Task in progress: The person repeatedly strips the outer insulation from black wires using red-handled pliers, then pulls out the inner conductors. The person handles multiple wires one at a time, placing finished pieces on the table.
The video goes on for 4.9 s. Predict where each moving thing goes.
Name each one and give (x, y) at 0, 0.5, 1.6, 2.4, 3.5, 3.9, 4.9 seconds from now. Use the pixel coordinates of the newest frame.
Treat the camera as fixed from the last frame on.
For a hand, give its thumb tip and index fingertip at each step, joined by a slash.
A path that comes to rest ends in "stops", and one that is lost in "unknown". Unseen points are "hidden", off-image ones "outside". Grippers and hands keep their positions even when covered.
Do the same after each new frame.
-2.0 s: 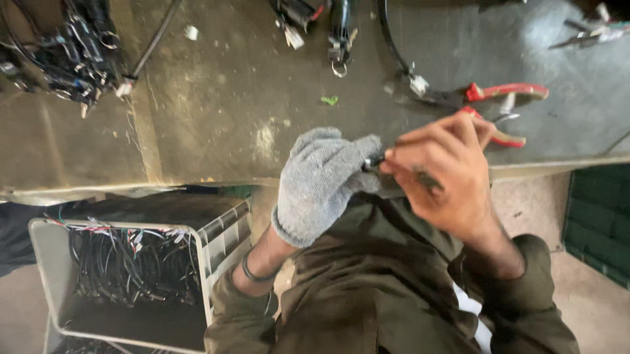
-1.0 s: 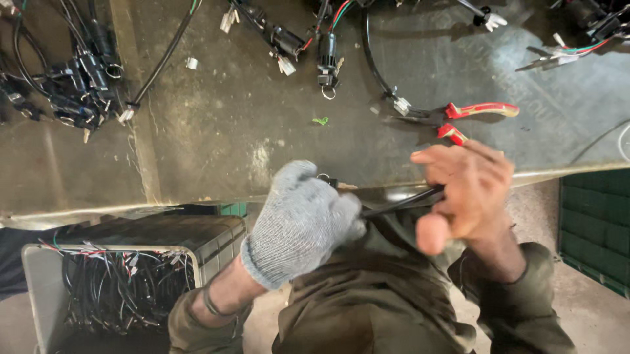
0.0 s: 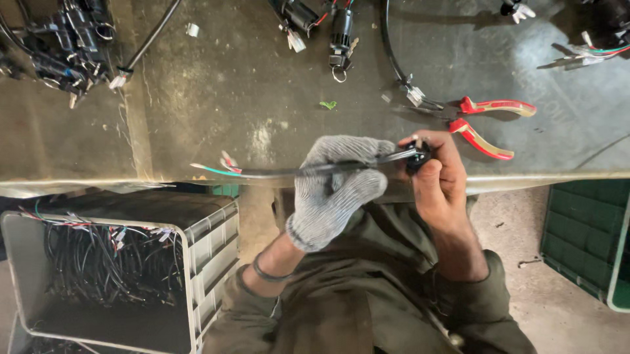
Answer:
red-handled pliers: (465, 115) (465, 115) (465, 115) (465, 115) (465, 115) (461, 121) (422, 165)
black key switch with cable: (408, 155) (396, 165) (388, 159) (384, 160) (382, 133) (386, 146) (394, 184)
left hand: (373, 178)/(363, 147) (384, 181)/(367, 162) (378, 172)/(361, 132) (377, 181)/(372, 141) (377, 152)/(379, 109) (377, 161)/(390, 145) (402, 210)/(393, 144)
right hand: (430, 166)/(412, 145) (394, 169)/(400, 145) (384, 172)/(378, 149) (384, 166)/(372, 178) (400, 154)/(400, 132) (435, 139)/(471, 119) (407, 169)/(413, 151)

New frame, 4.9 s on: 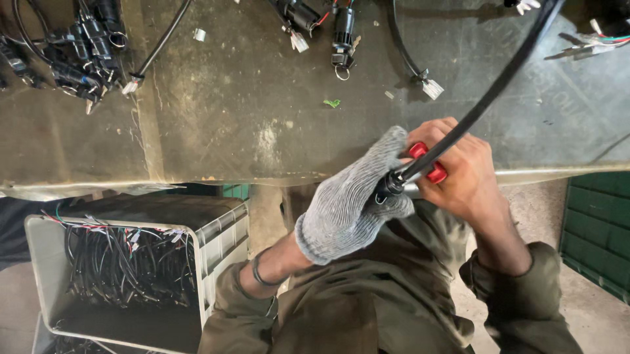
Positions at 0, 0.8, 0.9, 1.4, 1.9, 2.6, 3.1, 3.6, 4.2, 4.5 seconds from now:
red-handled pliers: (426, 162) (433, 174) (433, 174) (441, 166) (444, 191) (441, 187) (459, 106) (476, 104) stops
black key switch with cable: (394, 181) (394, 177) (393, 175) (392, 170) (405, 202) (411, 197) (126, 82) (97, 88) stops
black key switch with cable: (303, 16) (303, 16) (303, 16) (303, 16) (303, 16) (303, 16) (303, 16) (327, 75) (359, 153) (373, 158)
left hand: (405, 208)/(393, 141) (406, 194)/(392, 138) (403, 192)/(392, 138) (403, 197)/(391, 132) (408, 223)/(418, 169) (412, 222)/(422, 162) (169, 104)/(128, 78) (346, 22)/outside (370, 176)/(366, 126) (375, 180)/(373, 136)
right hand: (412, 167)/(417, 149) (422, 172)/(424, 156) (421, 169)/(427, 157) (428, 168)/(430, 150) (397, 179)/(424, 166) (388, 163)/(419, 163) (421, 128)/(472, 91) (442, 111)/(505, 80) (401, 153)/(408, 137) (404, 165)/(406, 155)

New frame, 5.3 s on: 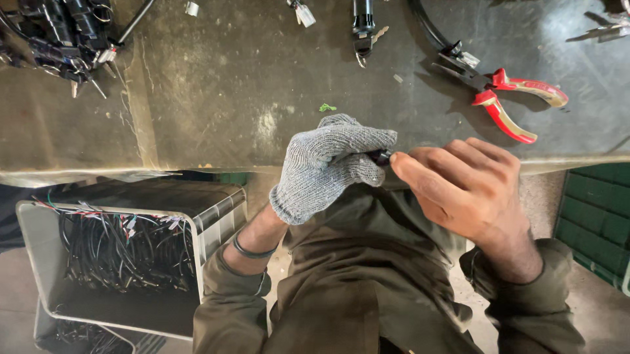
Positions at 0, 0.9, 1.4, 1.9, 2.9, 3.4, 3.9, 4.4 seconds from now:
black key switch with cable: (379, 156) (378, 162) (384, 169) (379, 169) (361, 167) (353, 151) hidden hidden
black key switch with looped cable: (362, 22) (362, 22) (362, 22) (362, 22) (362, 22) (362, 22) (362, 22) outside
left hand: (381, 180)/(389, 134) (388, 177)/(383, 144) (404, 179)/(391, 158) (397, 174)/(382, 155) (385, 174)/(368, 150) (337, 157)/(324, 117) (329, 142)/(314, 110) (347, 136)/(335, 108)
right hand: (410, 166)/(399, 160) (412, 169)/(416, 154) (418, 167)/(417, 158) (417, 167)/(409, 158) (397, 173)/(397, 159) (393, 155)/(390, 148) outside outside

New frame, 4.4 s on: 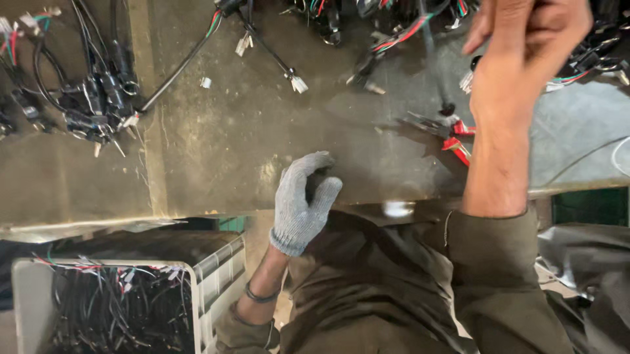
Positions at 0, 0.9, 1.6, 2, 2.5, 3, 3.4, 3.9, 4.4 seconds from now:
black key switch with looped cable: (366, 67) (386, 91) (370, 95) (362, 97) stops
black key switch with cable: hidden (478, 80) (384, 98) (402, 143) (390, 142) (388, 160) (398, 188) (339, 233) (383, 191)
left hand: (340, 181)/(328, 158) outside (372, 78)/(380, 58) (411, 155)/(416, 121) (402, 155)/(398, 114) (280, 149)/(222, 100) (405, 206)/(399, 170) (380, 198)/(391, 190) (328, 182)/(348, 159)
right hand: outside/(485, 25) (510, 53)/(512, 30) (567, 126)/(472, 69) (531, 130)/(458, 84) (518, 128)/(446, 88) (471, 129)/(454, 94) (489, 143)/(473, 107) (381, 248)/(362, 225) (360, 195)/(360, 190)

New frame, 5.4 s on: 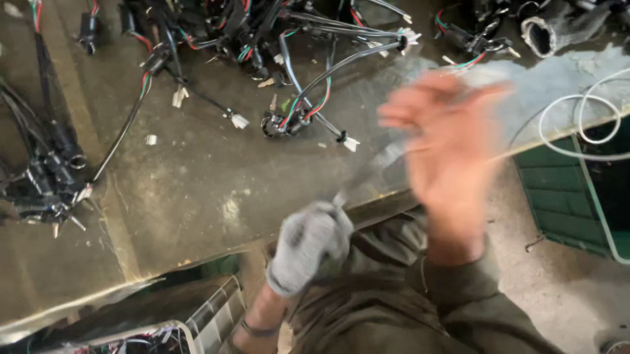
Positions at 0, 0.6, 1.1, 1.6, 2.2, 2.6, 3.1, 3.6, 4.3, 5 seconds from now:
red-handled pliers: hidden hidden (360, 139) (360, 139) (360, 139) (360, 139) (360, 139) (360, 139) (403, 151) (339, 197)
black key switch with cable: (338, 204) (343, 189) (346, 195) (338, 193) (339, 194) (338, 188) (332, 200) (333, 198) (298, 203) (298, 217)
left hand: (344, 230)/(351, 227) (334, 213)/(316, 191) (343, 206)/(323, 190) (330, 210)/(307, 178) (331, 206)/(315, 185) (331, 207)/(310, 178) (332, 224)/(332, 193) (331, 211)/(331, 188) (280, 205)/(308, 189) (296, 224)/(293, 187)
right hand: (469, 112)/(434, 113) (350, 198)/(339, 175) (358, 202)/(345, 178) (348, 199)/(338, 178) (353, 202)/(338, 181) (339, 193)/(330, 184) (337, 210)/(323, 204) (342, 208)/(339, 182) (409, 162)/(403, 132) (329, 193)/(342, 184)

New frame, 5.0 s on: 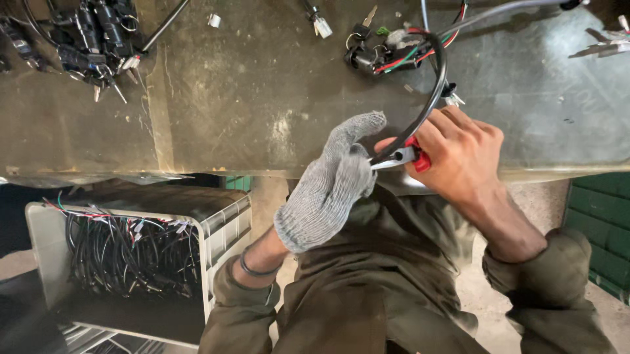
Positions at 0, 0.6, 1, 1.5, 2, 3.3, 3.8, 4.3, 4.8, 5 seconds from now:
red-handled pliers: (415, 154) (411, 159) (410, 163) (420, 174) (403, 130) (405, 125) stops
black key switch with cable: (372, 162) (371, 168) (379, 158) (385, 189) (242, 121) hidden hidden hidden hidden hidden
black key switch with cable: (365, 59) (365, 59) (365, 59) (365, 59) (365, 59) (416, 164) (366, 150) (414, 166) (440, 187) (423, 185)
left hand: (370, 169)/(376, 125) (386, 182)/(363, 128) (378, 170)/(367, 122) (391, 219)/(401, 159) (278, 128)/(233, 89) (410, 155)/(415, 138) (330, 122)/(338, 104) (388, 156)/(410, 137) (449, 208)/(433, 171) (414, 187)/(421, 197)
right hand: (398, 146)/(420, 140) (394, 157)/(419, 149) (392, 170)/(413, 155) (391, 177)/(397, 158) (368, 150)/(408, 99) (420, 161)/(434, 132) (372, 168)/(383, 164) (438, 164)/(442, 143) outside outside/(614, 86)

